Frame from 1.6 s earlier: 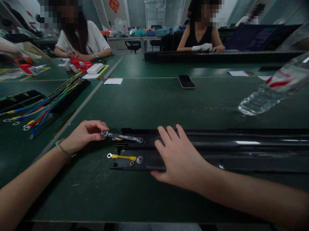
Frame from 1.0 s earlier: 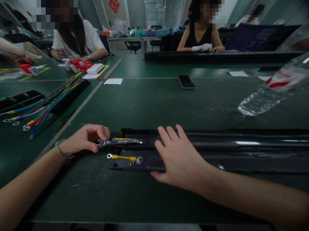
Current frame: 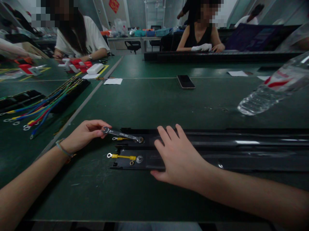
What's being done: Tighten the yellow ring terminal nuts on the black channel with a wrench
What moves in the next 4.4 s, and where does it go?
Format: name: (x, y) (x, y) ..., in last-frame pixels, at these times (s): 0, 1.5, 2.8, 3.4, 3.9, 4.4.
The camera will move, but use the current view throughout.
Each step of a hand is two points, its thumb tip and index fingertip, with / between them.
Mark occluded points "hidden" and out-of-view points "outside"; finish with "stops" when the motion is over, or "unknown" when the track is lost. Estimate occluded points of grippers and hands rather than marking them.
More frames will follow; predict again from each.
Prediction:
left hand: (105, 133)/(109, 129) (103, 138)/(107, 134) (100, 144)/(106, 138) (103, 139)/(107, 134) (107, 128)/(113, 124) (104, 138)/(107, 134)

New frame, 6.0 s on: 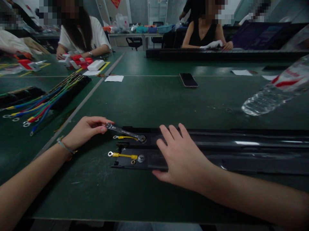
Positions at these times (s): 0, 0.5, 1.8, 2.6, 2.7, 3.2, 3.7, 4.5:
silver combination wrench: (126, 132) (122, 138) (126, 132) (123, 137) (122, 139) (124, 135) (124, 133) (124, 136)
left hand: (108, 129)/(112, 125) (102, 144)/(106, 137) (109, 126)/(115, 123) (102, 141)/(106, 136) (102, 143)/(106, 137) (107, 135)/(108, 131) (107, 132)/(110, 128) (105, 137)/(108, 133)

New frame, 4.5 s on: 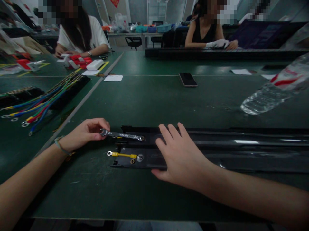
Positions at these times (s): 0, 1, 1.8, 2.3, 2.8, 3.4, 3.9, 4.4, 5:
left hand: (104, 136)/(107, 132) (104, 136)/(106, 132) (104, 138)/(106, 133) (108, 129)/(112, 124) (106, 134)/(108, 130) (101, 148)/(105, 140) (104, 139)/(106, 134) (106, 131)/(110, 126) (106, 131)/(110, 126)

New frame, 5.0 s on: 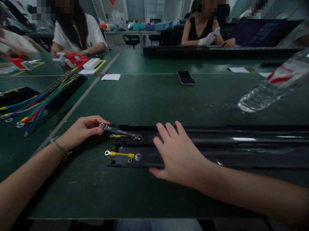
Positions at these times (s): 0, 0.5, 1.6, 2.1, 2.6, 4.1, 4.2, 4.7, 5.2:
silver combination wrench: (121, 132) (121, 132) (121, 132) (121, 132) (119, 137) (121, 134) (120, 135) (118, 139) (123, 131)
left hand: (103, 131)/(107, 125) (104, 131)/(108, 126) (104, 130)/(107, 126) (104, 131)/(108, 126) (100, 143)/(102, 137) (100, 132)/(105, 127) (98, 135)/(103, 130) (96, 144)/(99, 138) (104, 127)/(108, 121)

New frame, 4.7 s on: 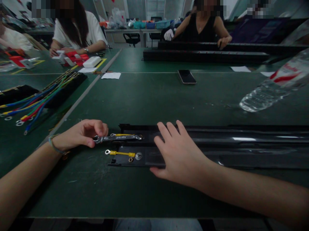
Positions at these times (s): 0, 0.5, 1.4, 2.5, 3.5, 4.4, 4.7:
silver combination wrench: (119, 138) (123, 130) (119, 138) (124, 129) (119, 138) stops
left hand: (96, 143)/(99, 137) (104, 126)/(108, 120) (97, 144)/(100, 137) (105, 123)/(112, 119) (95, 145)/(102, 139) (98, 142)/(101, 136) (100, 141)/(103, 135)

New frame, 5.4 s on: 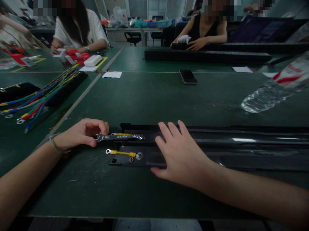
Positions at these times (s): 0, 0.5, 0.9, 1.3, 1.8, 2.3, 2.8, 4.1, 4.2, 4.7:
silver combination wrench: (120, 137) (120, 137) (120, 137) (120, 136) (120, 137) (121, 134) (122, 130) (120, 137) stops
left hand: (97, 143)/(103, 137) (98, 145)/(102, 138) (98, 144)/(102, 138) (98, 143)/(103, 137) (97, 144)/(103, 138) (101, 135)/(105, 131) (103, 128)/(109, 123) (97, 143)/(104, 136) stops

